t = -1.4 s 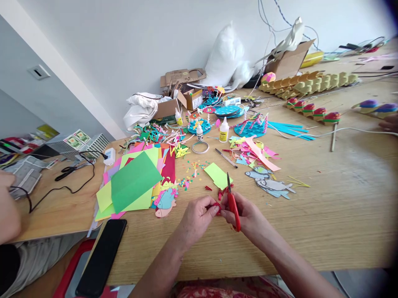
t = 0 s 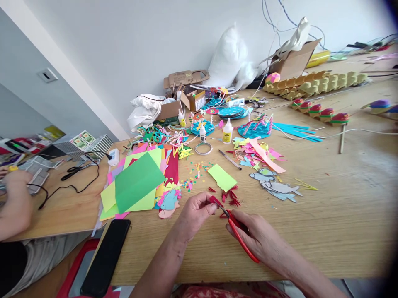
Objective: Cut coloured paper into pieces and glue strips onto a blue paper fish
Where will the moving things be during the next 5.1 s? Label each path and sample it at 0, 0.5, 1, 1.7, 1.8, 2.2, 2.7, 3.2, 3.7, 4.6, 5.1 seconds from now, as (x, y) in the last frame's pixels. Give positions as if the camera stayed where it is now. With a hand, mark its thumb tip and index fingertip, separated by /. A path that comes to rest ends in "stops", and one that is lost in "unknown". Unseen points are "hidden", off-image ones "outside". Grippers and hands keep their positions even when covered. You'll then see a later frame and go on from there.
red-handled scissors: (237, 229) (237, 229) (236, 230) (237, 232) (237, 232) (236, 231) (243, 210) (239, 201) (237, 225) (234, 229) (235, 229)
right hand: (228, 222)/(235, 234) (229, 221)/(237, 235) (227, 223)/(237, 235) (228, 223)/(236, 237) (228, 223)/(237, 236) (228, 222)/(238, 239) (229, 215)/(232, 213) (224, 206)/(231, 205) (226, 218)/(231, 227) (226, 221)/(231, 232) (226, 220)/(232, 234)

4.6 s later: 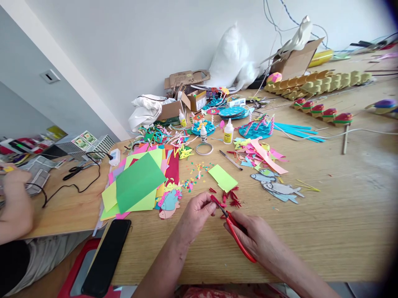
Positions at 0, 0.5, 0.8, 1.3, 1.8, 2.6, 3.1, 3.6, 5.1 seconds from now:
red-handled scissors: (235, 230) (234, 230) (233, 232) (219, 232) (213, 231) (211, 231) (225, 230) (278, 231) hidden
folded red paper: (215, 200) (215, 201) (216, 204) (211, 206) (204, 211) (201, 207) (195, 204) (201, 190) hidden
left hand: (218, 203)/(221, 206) (216, 202)/(219, 209) (219, 205)/(221, 212) (214, 208)/(216, 215) (207, 207)/(206, 213) (202, 204)/(202, 209) (197, 201)/(196, 206) (202, 189)/(202, 195) (213, 190)/(217, 187)
right hand: (227, 222)/(232, 234) (227, 221)/(233, 235) (227, 221)/(233, 235) (222, 224)/(231, 238) (219, 224)/(230, 240) (218, 221)/(230, 240) (231, 220)/(239, 232) (270, 228)/(275, 235) unknown

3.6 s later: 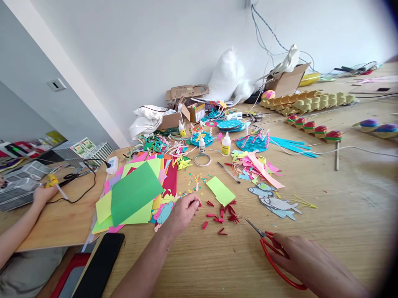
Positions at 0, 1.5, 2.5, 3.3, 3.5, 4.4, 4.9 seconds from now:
red-handled scissors: (274, 252) hidden (284, 239) stops
left hand: (199, 202)/(199, 209) (211, 203)/(215, 200) (210, 222)/(211, 220) (216, 227)/(217, 206) (220, 238)/(219, 206) (220, 225)/(221, 216) (216, 218)/(220, 218)

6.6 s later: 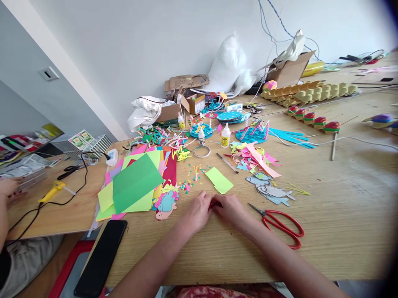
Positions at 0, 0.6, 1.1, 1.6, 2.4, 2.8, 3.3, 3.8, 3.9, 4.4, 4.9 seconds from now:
bunch of red paper snippets: (213, 204) (206, 200) (181, 151) (180, 150) stops
left hand: (210, 207)/(214, 205) (207, 202)/(211, 203) (185, 155)/(185, 155) unknown
right hand: (217, 206)/(211, 207) (219, 195)/(218, 197) (216, 198)/(214, 204) (216, 197)/(213, 203) (218, 202)/(217, 204) (218, 207)/(217, 210) (218, 203)/(216, 205) (215, 203)/(213, 208) stops

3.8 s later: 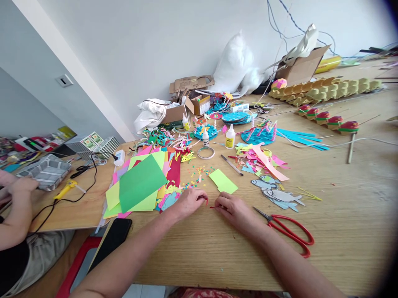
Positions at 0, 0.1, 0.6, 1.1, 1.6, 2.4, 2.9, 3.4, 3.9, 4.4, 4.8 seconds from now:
small lime green paper: (223, 182) (223, 182) (223, 182) (223, 182) (223, 182) (223, 182) (223, 182) (224, 183) (223, 182) (224, 193) (218, 216)
left hand: (203, 199)/(209, 203) (205, 200)/(212, 204) (214, 207)/(218, 208) (182, 150)/(184, 150) (178, 149)/(177, 149) (189, 173)/(199, 165) (202, 175)/(213, 168) (219, 175)/(215, 172) (216, 171)/(217, 171) (209, 190)/(208, 194) (204, 216)/(206, 223)
right hand: (219, 205)/(216, 210) (217, 205)/(215, 210) (217, 205)/(217, 209) (219, 203)/(217, 210) (219, 206)/(217, 213) (219, 207)/(218, 212) (219, 207)/(217, 212) (231, 196)/(227, 190) (228, 196)/(227, 190) (232, 195)/(231, 199) (229, 211)/(226, 217)

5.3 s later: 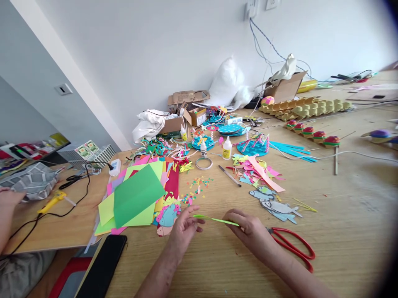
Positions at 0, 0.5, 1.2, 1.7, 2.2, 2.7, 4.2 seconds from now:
small lime green paper: (216, 220) (209, 216) (208, 199) (208, 197) (209, 197) (212, 213) (212, 210)
left hand: (197, 219)/(200, 209) (202, 214)/(200, 205) (198, 197)/(200, 195) (200, 197)/(203, 199) (201, 200)/(197, 200) (208, 202)/(205, 194) (207, 200)/(209, 197)
right hand: (229, 221)/(222, 227) (224, 199)/(215, 197) (214, 197)/(212, 199) (215, 198)/(214, 200) (218, 196)/(220, 203) (214, 208)/(217, 212) (216, 202)/(218, 205)

